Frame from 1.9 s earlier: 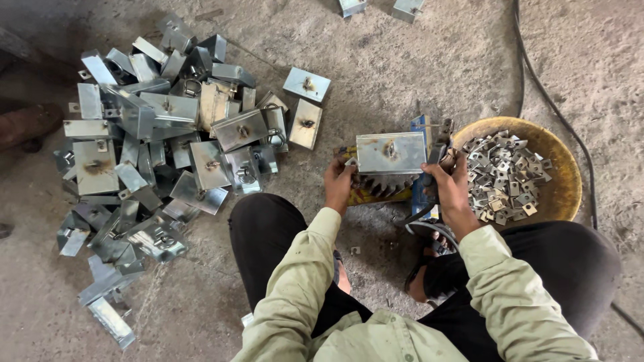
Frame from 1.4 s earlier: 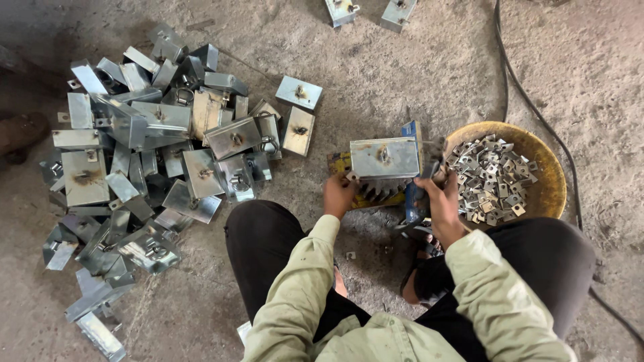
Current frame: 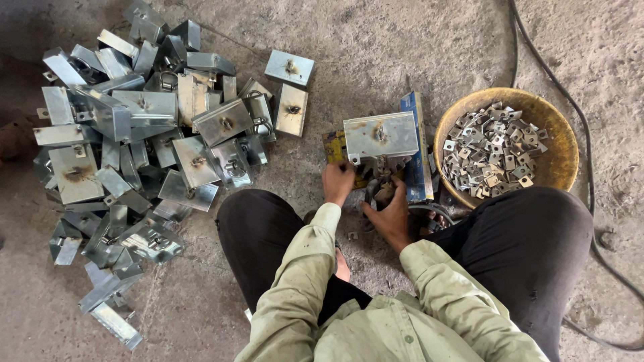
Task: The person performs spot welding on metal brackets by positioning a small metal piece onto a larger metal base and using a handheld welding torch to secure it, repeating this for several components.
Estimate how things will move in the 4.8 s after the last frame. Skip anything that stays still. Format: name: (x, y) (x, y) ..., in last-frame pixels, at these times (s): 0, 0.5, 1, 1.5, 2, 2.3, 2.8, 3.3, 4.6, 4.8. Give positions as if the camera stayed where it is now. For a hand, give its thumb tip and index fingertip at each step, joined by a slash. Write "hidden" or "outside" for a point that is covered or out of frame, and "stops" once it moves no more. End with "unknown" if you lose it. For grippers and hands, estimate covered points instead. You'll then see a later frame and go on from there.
black welding electrode holder: (380, 187) (379, 189) (376, 187) (377, 186) (375, 186) (376, 189) (379, 189) (378, 189) (404, 172) (408, 176)
left hand: (351, 162)/(349, 165) (349, 164)/(349, 165) (350, 163)/(351, 167) (350, 164)/(349, 167) (354, 168)/(348, 167) (354, 168)/(348, 167) (354, 166)/(353, 164) (351, 169)/(350, 168) (335, 151)/(332, 156) (326, 134)/(324, 134)
right hand: (362, 203)/(394, 177) (359, 204)/(389, 180) (357, 202)/(384, 176) (361, 201)/(388, 175) (358, 202)/(386, 174) (360, 203)/(387, 175) (363, 204)/(391, 176) (362, 203)/(389, 177) (380, 183)/(416, 163) (384, 184)/(421, 166)

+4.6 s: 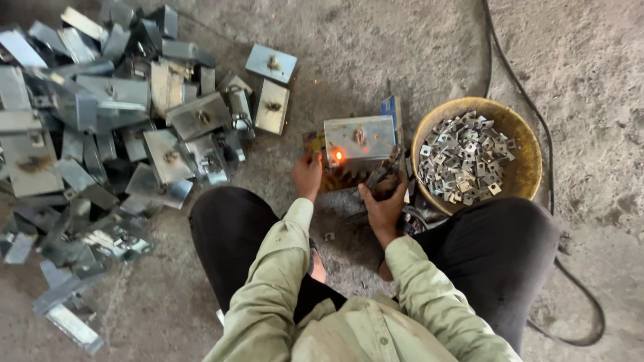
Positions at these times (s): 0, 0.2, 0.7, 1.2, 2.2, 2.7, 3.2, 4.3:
rectangular steel box with loop: (359, 140) (359, 140) (353, 138) (358, 156) (347, 135) (347, 132) (347, 134) (355, 142)
black welding electrode holder: (385, 175) (390, 179) (403, 180) (429, 177) (386, 182) (385, 182) (385, 182) (425, 169)
small metal tab with hole: (333, 164) (333, 164) (339, 174) hidden hidden hidden hidden (380, 114)
left hand: (318, 151)/(314, 157) (309, 134)/(308, 134) (309, 131)/(313, 138) (339, 167)/(342, 166) (343, 163)/(341, 158) (344, 164)/(342, 156) (345, 168)/(345, 160) (356, 174)/(354, 171)
right hand: (362, 185)/(397, 167) (366, 186)/(402, 169) (380, 182)/(419, 170) (406, 179)/(441, 167) (371, 196)/(401, 167) (370, 197)/(393, 172) (371, 196)/(398, 169) (405, 171)/(435, 161)

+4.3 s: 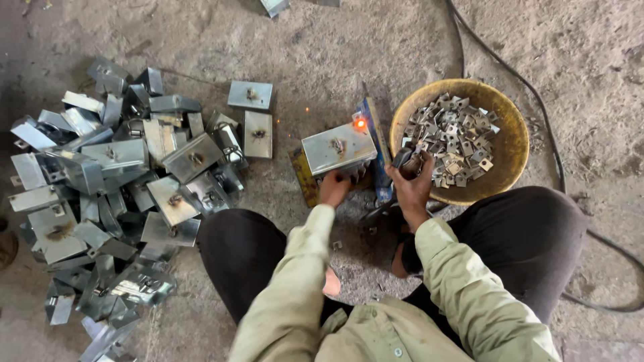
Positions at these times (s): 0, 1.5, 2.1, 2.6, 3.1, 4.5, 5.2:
rectangular steel box with loop: (339, 148) (346, 145) (346, 145) (346, 145) (346, 145) (346, 145) (338, 161)
black welding electrode holder: (408, 160) (367, 180) (350, 186) (350, 189) (347, 191) (367, 175) (399, 170)
small metal tab with hole: (357, 116) (363, 117) (363, 117) (363, 117) (363, 117) (363, 117) (330, 128)
small metal tab with hole: hidden (327, 174) (326, 173) (327, 173) (327, 175) (330, 176) (345, 195)
left hand: (348, 177)/(346, 175) (325, 178)/(331, 183) (323, 176)/(325, 179) (323, 176)/(325, 181) (324, 178)/(330, 185) (325, 178)/(328, 179) (300, 169)/(312, 171)
right hand: (388, 166)/(416, 150) (349, 197)/(373, 169) (340, 208)/(361, 176) (339, 211)/(361, 178) (336, 211)/(354, 179) (350, 190)/(380, 163) (379, 176)/(411, 156)

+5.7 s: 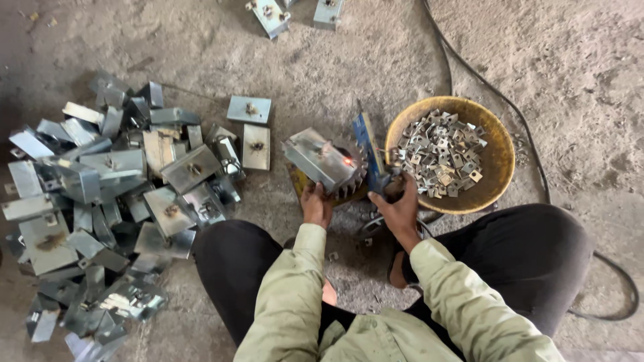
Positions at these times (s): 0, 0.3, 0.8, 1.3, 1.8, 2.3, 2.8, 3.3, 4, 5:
rectangular steel box with loop: (320, 159) (321, 157) (322, 160) (323, 159) (322, 157) (325, 158) (326, 135) outside stops
black welding electrode holder: (388, 183) (378, 186) (370, 188) (370, 188) (371, 189) (385, 181) (403, 174) (395, 178) (385, 175) (388, 167)
rectangular steel box with loop: hidden hidden hidden hidden hidden hidden hidden hidden (263, 343) (186, 133)
left hand: (318, 182)/(317, 176) (324, 182)/(320, 176) (328, 183)/(325, 179) (330, 181)/(316, 169) (330, 182)/(330, 179) (330, 183)/(330, 177) (331, 143)/(332, 138) (219, 122)/(189, 106) (275, 322)/(249, 322) (212, 167)/(194, 157)
right hand: (371, 193)/(400, 171) (363, 201)/(391, 172) (357, 201)/(374, 169) (358, 201)/(376, 168) (359, 202)/(381, 170) (368, 190)/(396, 164) (387, 182)/(410, 166) (381, 189)/(403, 169) (375, 184)/(392, 161) (372, 176)/(398, 155)

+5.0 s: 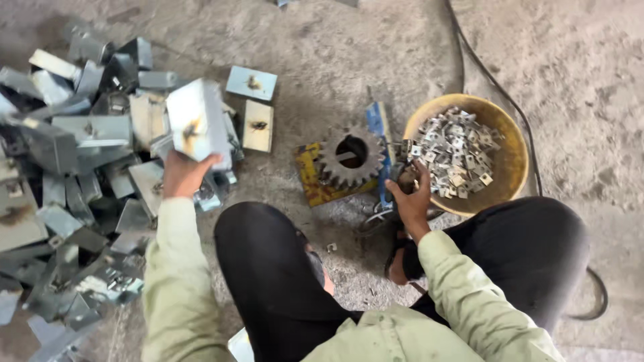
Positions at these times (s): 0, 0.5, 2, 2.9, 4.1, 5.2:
black welding electrode holder: (406, 173) (433, 182) (573, 161) (578, 163) (538, 173) (386, 180)
rectangular steel box with loop: (198, 123) (360, 146) (370, 143) stops
left hand: (217, 159)/(195, 145) (337, 174)/(331, 128) (468, 158)/(470, 128) (453, 165)/(462, 150) (407, 184)/(409, 181) (342, 177)/(347, 177)
right hand: (389, 182)/(417, 162) (419, 181)/(447, 169) (582, 162)/(583, 156) (593, 160)/(593, 154) (550, 159)/(559, 155) (371, 195)/(397, 169)

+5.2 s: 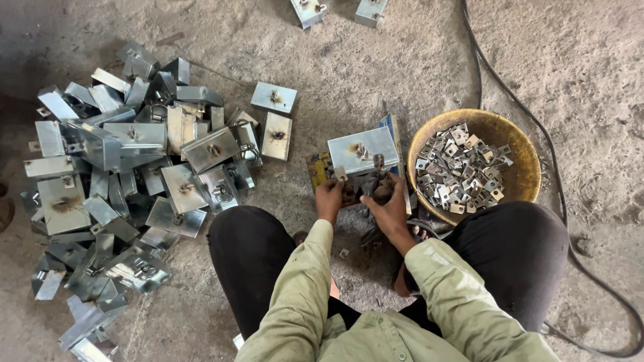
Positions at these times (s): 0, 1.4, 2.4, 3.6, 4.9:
black welding electrode holder: (378, 184) (361, 190) (361, 192) (378, 181) (389, 189)
rectangular steel box with loop: (362, 152) (362, 152) (362, 152) (362, 152) (338, 153)
left hand: (341, 181)/(346, 182) (341, 179)/(342, 183) (340, 183)/(340, 184) (340, 176)/(340, 179) (342, 175)/(337, 168)
right hand: (363, 198)/(390, 174) (347, 208)/(373, 180) (347, 209)/(370, 179) (365, 196)/(390, 172) (375, 203)/(400, 176)

